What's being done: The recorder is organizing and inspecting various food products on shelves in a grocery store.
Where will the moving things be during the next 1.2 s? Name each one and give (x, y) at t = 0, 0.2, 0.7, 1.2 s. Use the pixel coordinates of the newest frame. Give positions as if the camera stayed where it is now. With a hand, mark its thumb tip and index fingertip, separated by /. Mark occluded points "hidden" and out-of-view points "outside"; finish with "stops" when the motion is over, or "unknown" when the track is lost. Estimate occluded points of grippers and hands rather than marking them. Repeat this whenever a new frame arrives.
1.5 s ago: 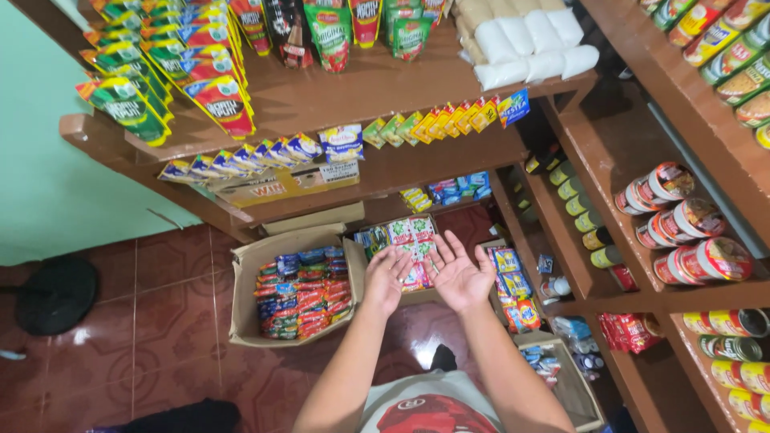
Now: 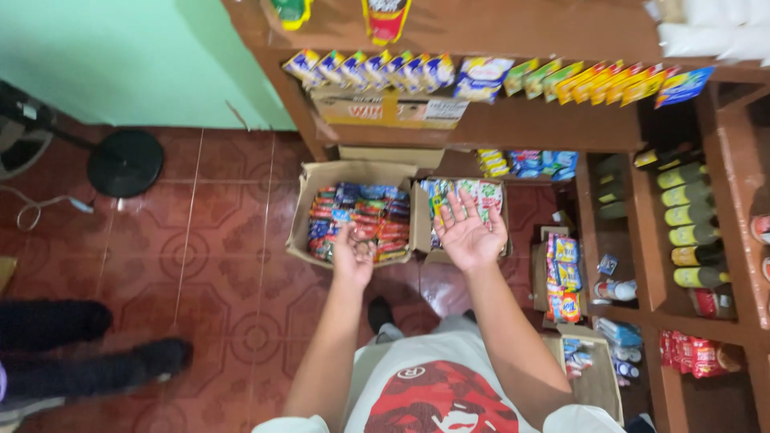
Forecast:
left hand: (347, 224)/(353, 226) (326, 219)/(339, 215) (310, 217)/(336, 204) (309, 212)/(336, 201)

